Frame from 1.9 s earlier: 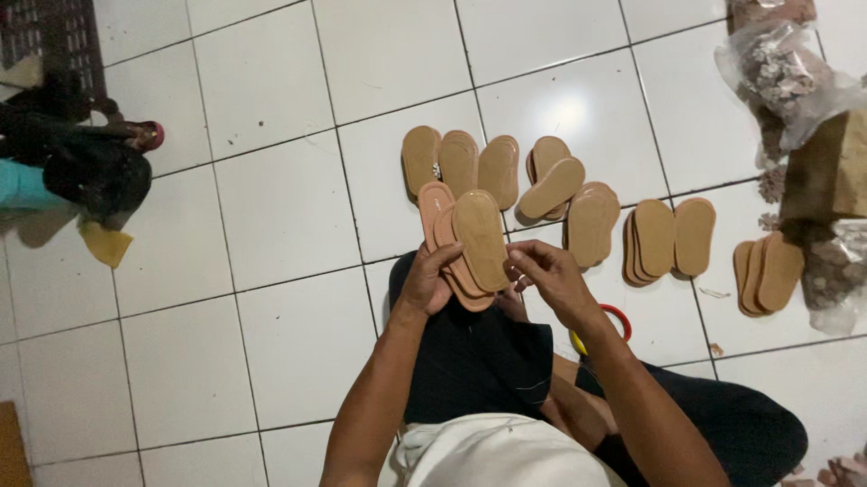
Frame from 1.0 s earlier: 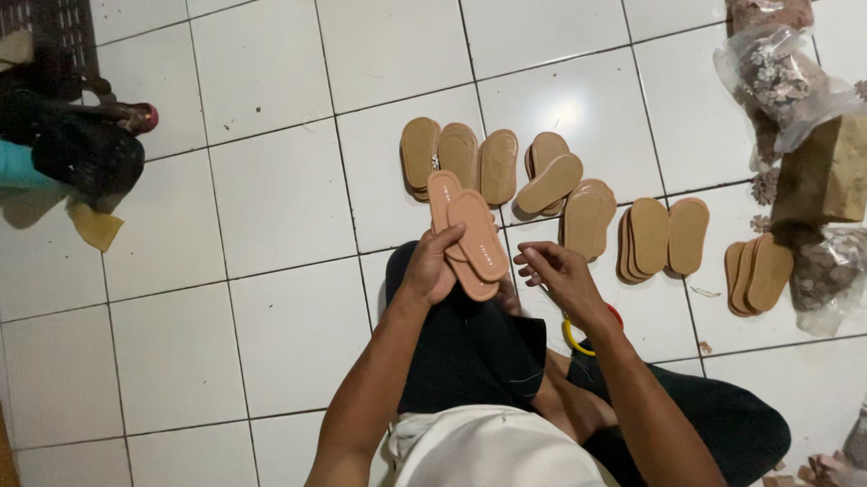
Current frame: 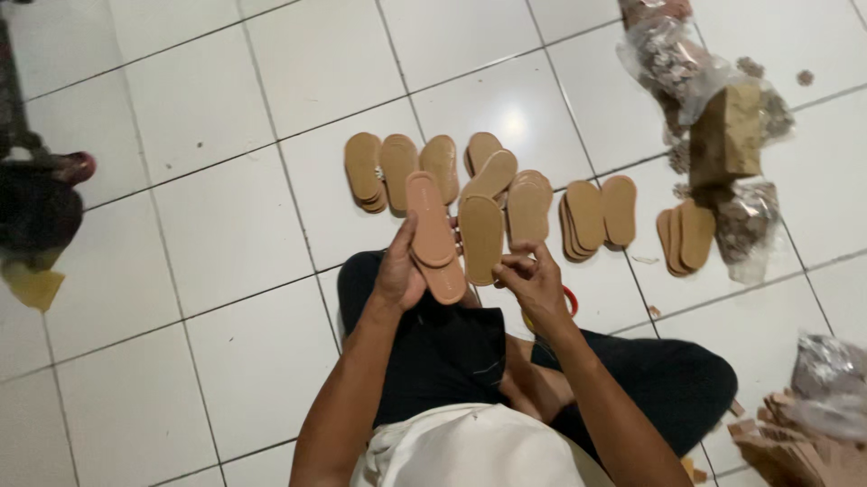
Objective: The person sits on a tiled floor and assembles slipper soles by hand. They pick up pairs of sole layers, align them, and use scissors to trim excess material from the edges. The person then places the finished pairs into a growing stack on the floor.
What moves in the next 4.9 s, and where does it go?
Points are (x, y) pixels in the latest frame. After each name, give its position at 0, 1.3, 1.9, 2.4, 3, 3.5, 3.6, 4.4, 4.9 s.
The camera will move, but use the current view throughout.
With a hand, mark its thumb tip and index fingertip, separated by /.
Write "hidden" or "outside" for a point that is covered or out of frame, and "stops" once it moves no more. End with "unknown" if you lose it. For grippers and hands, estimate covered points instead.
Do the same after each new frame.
tan and pink slipper sole: (480, 239) (688, 239) stops
tan and pink slipper sole: (429, 219) (594, 303) (581, 265) (624, 224) (622, 211) stops
tan and pink slipper sole: (440, 271) (521, 303) (541, 291) (527, 290) (548, 278) (523, 279) (521, 281) (436, 181) (439, 171)
left hand: (413, 216)/(440, 208) (541, 269)/(546, 267) (566, 270)/(564, 260) (519, 238)/(551, 256) (530, 238)/(537, 240) (512, 245)/(517, 246) (509, 247)/(514, 247) (389, 202)/(393, 197) (462, 212)/(457, 201)
right hand: (500, 268)/(510, 250) (615, 274)/(611, 263) (606, 317)/(609, 294) (641, 252)/(642, 246) (583, 288)/(539, 284) (543, 311)/(539, 301) (537, 310)/(535, 301) (450, 205)/(450, 204) (501, 226)/(500, 227)

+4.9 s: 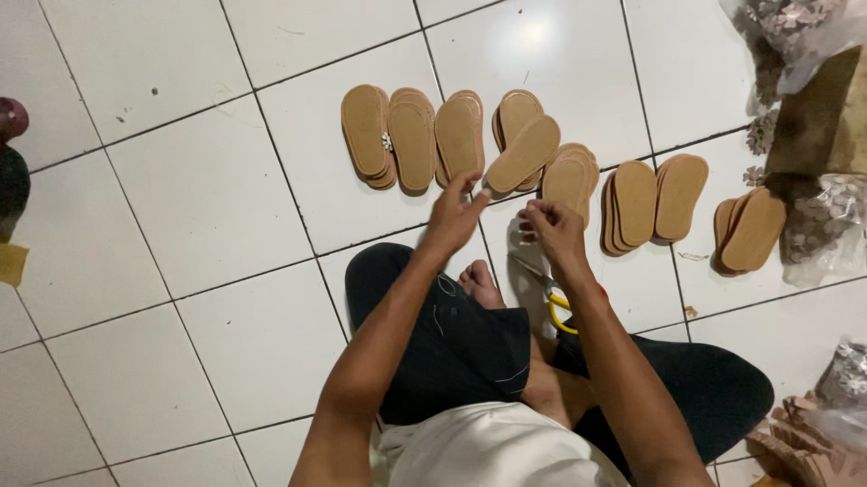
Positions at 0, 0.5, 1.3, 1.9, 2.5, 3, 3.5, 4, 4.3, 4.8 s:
tan slipper sole with pale rim: (523, 154) (526, 140) stops
scissors with red and yellow handles: (557, 294) (557, 294) (606, 283) (628, 283) (628, 283) (628, 283) (628, 283) (628, 283) (628, 283) (618, 244)
left hand: (487, 192)/(479, 174) (506, 194)/(493, 172) (499, 250)/(500, 231) (365, 152)/(338, 141) (587, 208)/(597, 159) (653, 335)/(661, 259) outside/(817, 400) (748, 260)/(700, 284) (650, 232)/(654, 225) (528, 188)/(525, 186)
right hand: (531, 208)/(527, 205) (541, 204)/(541, 195) (627, 294)/(630, 292) (559, 267)/(568, 248) (626, 261)/(619, 196) (641, 355)/(606, 282) outside/(802, 319) (776, 361)/(787, 297) (645, 297)/(668, 239) (605, 253)/(616, 231)

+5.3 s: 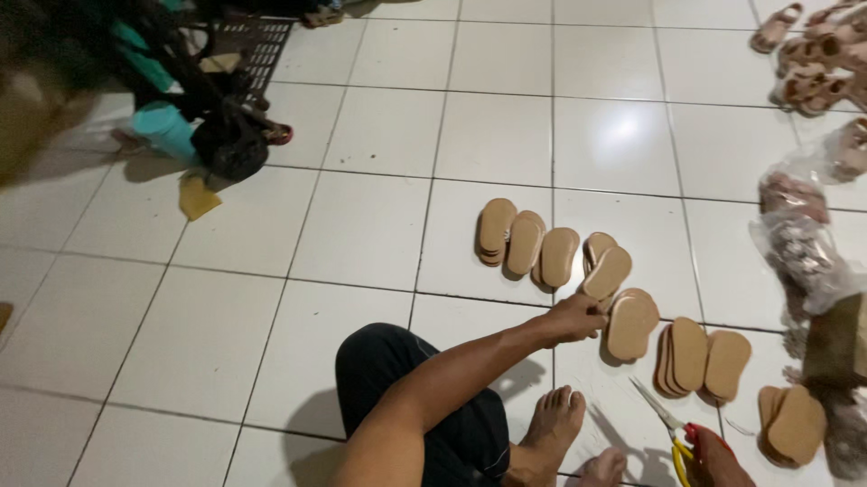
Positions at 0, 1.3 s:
scissors with red and yellow handles: (679, 434) (731, 340)
left hand: (609, 321)/(602, 325) (608, 268)/(618, 247)
right hand: (677, 416)/(690, 407) (728, 335)/(710, 373)

